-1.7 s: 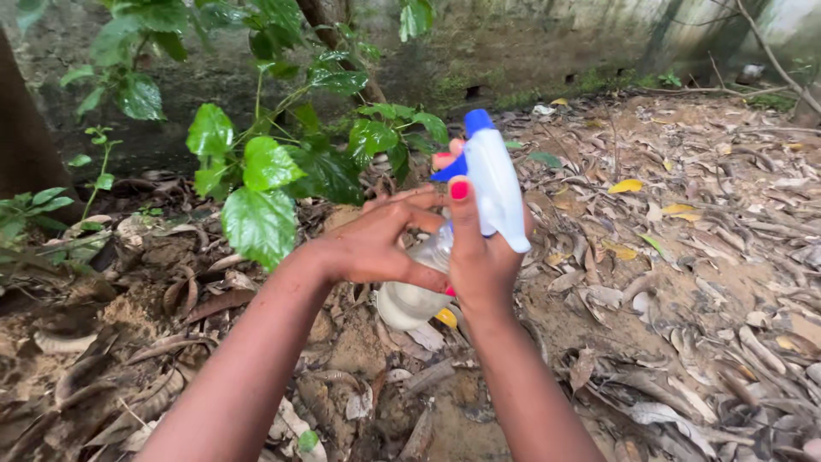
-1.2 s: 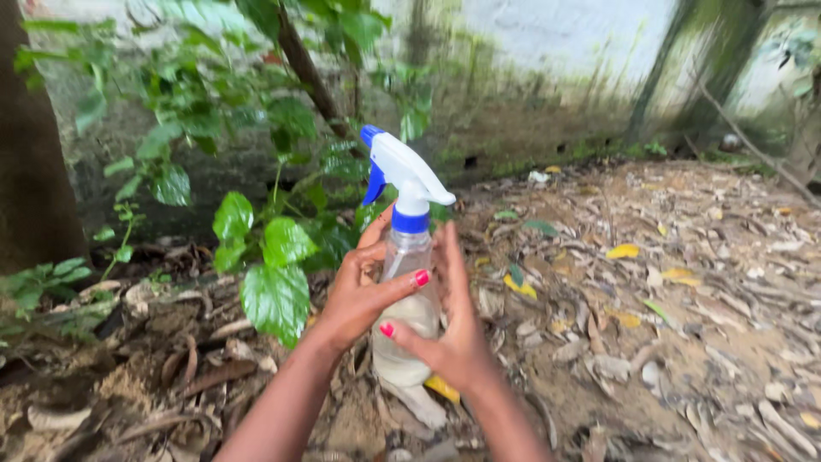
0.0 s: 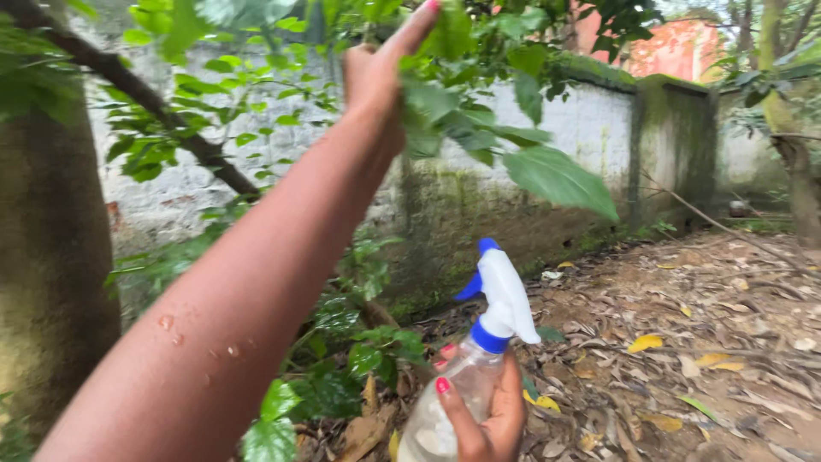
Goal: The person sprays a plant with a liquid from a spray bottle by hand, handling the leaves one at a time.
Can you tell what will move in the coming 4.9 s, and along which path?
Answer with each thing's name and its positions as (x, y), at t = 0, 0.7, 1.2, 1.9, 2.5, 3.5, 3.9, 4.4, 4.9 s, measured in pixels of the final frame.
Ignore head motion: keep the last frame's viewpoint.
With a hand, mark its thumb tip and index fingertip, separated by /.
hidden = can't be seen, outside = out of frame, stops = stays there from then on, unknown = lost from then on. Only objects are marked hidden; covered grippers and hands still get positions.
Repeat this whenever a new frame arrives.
clear spray bottle with white and blue trigger head: (477, 359) (488, 380) (368, 448) outside outside outside outside outside outside
leafy green hibiscus branch: (443, 109) (314, 254) (223, 352) (223, 393) (213, 380) (229, 382) stops
left hand: (425, 12)/(417, 40) (274, 197)/(301, 184) (156, 306)/(205, 268) (166, 341)/(202, 299) (167, 347)/(187, 320) (180, 343)/(201, 323) (180, 343)/(199, 325) (182, 343)/(201, 325) (177, 344)/(194, 324)
right hand: (444, 386)/(481, 335) (468, 397)/(495, 344) outside/(364, 400) outside outside outside/(354, 456) outside/(346, 456) outside outside

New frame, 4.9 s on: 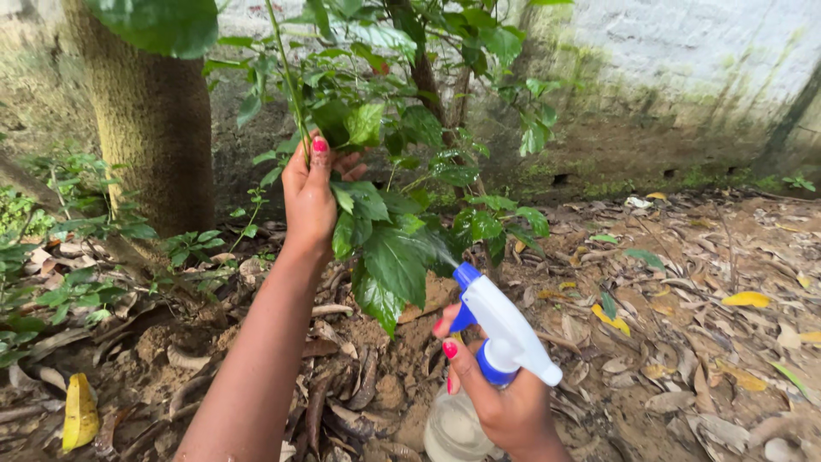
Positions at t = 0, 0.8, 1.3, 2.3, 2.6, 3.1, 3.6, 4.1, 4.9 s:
leafy green hibiscus branch: (358, 196) (356, 200) (356, 201) (355, 203) (353, 206) (356, 203) (346, 203) (330, 203) (335, 205)
left hand: (320, 144)/(334, 130) (319, 145)/(336, 137) (319, 147)/(336, 134) (323, 151)/(336, 143) (321, 152)/(337, 151) (317, 149)/(335, 154) (308, 151)/(329, 151) (290, 151)/(305, 137) (292, 156)/(303, 142)
right hand: (452, 350)/(456, 309) (458, 341)/(467, 313) (439, 360)/(442, 323) (450, 359)/(458, 314) (444, 363)/(449, 328) (450, 354)/(458, 321) (448, 358)/(449, 326) (452, 356)/(450, 322) (444, 360)/(445, 341)

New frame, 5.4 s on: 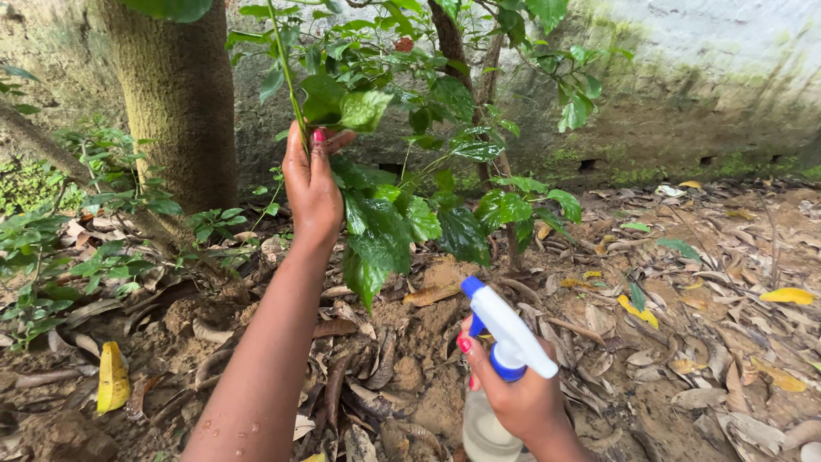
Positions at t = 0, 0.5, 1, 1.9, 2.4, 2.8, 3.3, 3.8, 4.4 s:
leafy green hibiscus branch: (357, 180) (364, 182) (365, 180) (367, 182) (367, 178) (366, 180) (365, 182) (375, 183) (379, 189)
left hand: (320, 132)/(327, 114) (337, 139)/(344, 118) (339, 136)/(347, 115) (339, 140)/(346, 115) (340, 138)/(347, 113) (340, 140)/(346, 118) (342, 138)/(349, 117) (350, 140)/(359, 117) (353, 139)/(357, 114)
right hand: (467, 348)/(465, 329) (469, 345)/(473, 311) (473, 345)/(474, 320) (464, 349)/(466, 308) (458, 353)/(457, 332) (466, 348)/(468, 314) (462, 352)/(467, 328) (473, 337)/(481, 303) (487, 342)/(485, 320)

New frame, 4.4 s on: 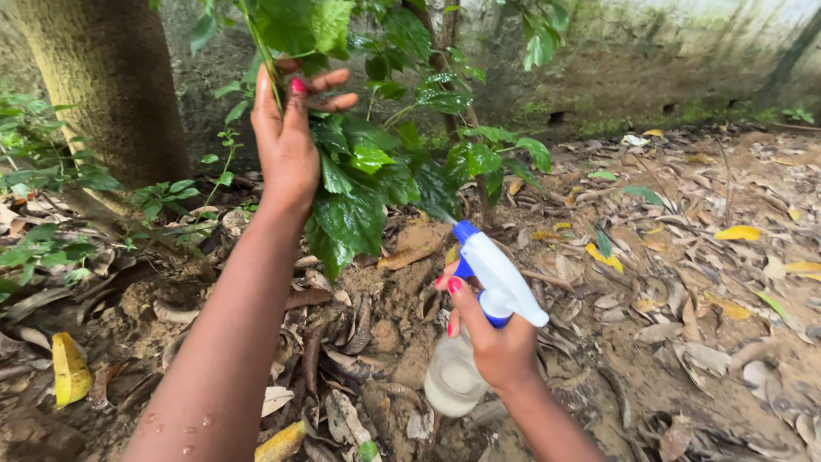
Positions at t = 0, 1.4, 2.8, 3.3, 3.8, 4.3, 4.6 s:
clear spray bottle with white and blue trigger head: (482, 321) (474, 322) (476, 315) (472, 316) (470, 312) stops
leafy green hibiscus branch: (333, 135) (329, 130) (327, 134) (323, 134) (315, 133) stops
left hand: (297, 75)/(300, 46) (296, 73)/(301, 50) (297, 84)/(298, 53) (300, 82)/(316, 44) (285, 84)/(310, 55) (287, 79)/(314, 46) (281, 78)/(311, 43)
right hand: (457, 288)/(454, 267) (444, 297)/(445, 285) (452, 288)/(447, 267) (438, 295)/(439, 279) (434, 290)/(435, 277) (429, 298)/(429, 264) (429, 298)/(432, 287)

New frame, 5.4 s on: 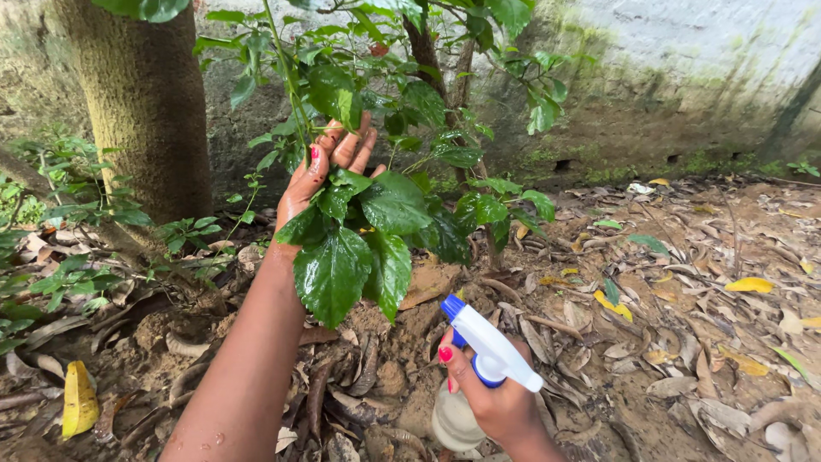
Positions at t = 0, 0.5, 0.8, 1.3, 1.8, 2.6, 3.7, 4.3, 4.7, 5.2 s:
right hand: (446, 355)/(447, 340) (441, 361)/(442, 352) (446, 351)/(441, 329) (444, 356)/(442, 343) (450, 349)/(448, 339) (462, 339)/(458, 330) (465, 339)/(463, 327) (468, 338)/(469, 325) (474, 331)/(476, 318) (472, 335)/(470, 326)

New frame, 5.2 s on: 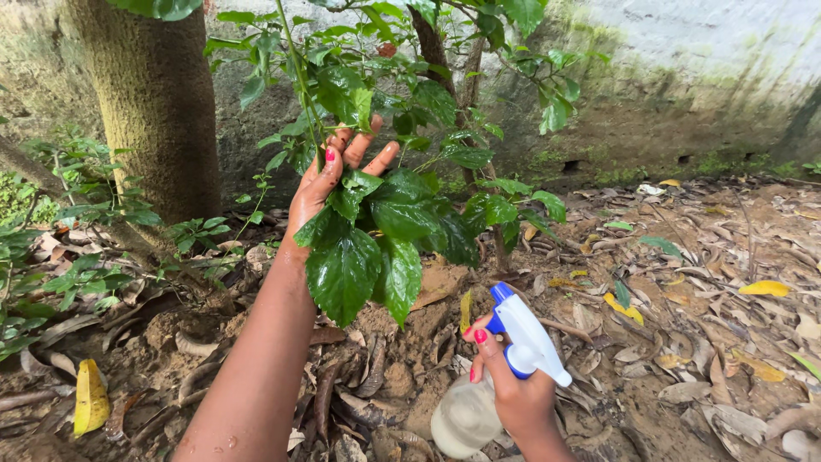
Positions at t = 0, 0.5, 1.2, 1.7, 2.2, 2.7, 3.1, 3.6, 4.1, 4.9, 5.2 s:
clear spray bottle with white and blue trigger head: (502, 370) (491, 370) (494, 373) (497, 374) (497, 373) (492, 373) (486, 382) (484, 380) (485, 379) (487, 386) (486, 386)
right hand: (483, 336)/(481, 327) (465, 345)/(472, 334) (466, 342)/(474, 335) (471, 345)/(477, 329) (475, 341)/(474, 325) (464, 352)/(469, 329) (465, 365)/(457, 317) (461, 363)/(454, 357) (465, 369)/(452, 362) (462, 367)/(450, 349) (458, 373)/(452, 357)

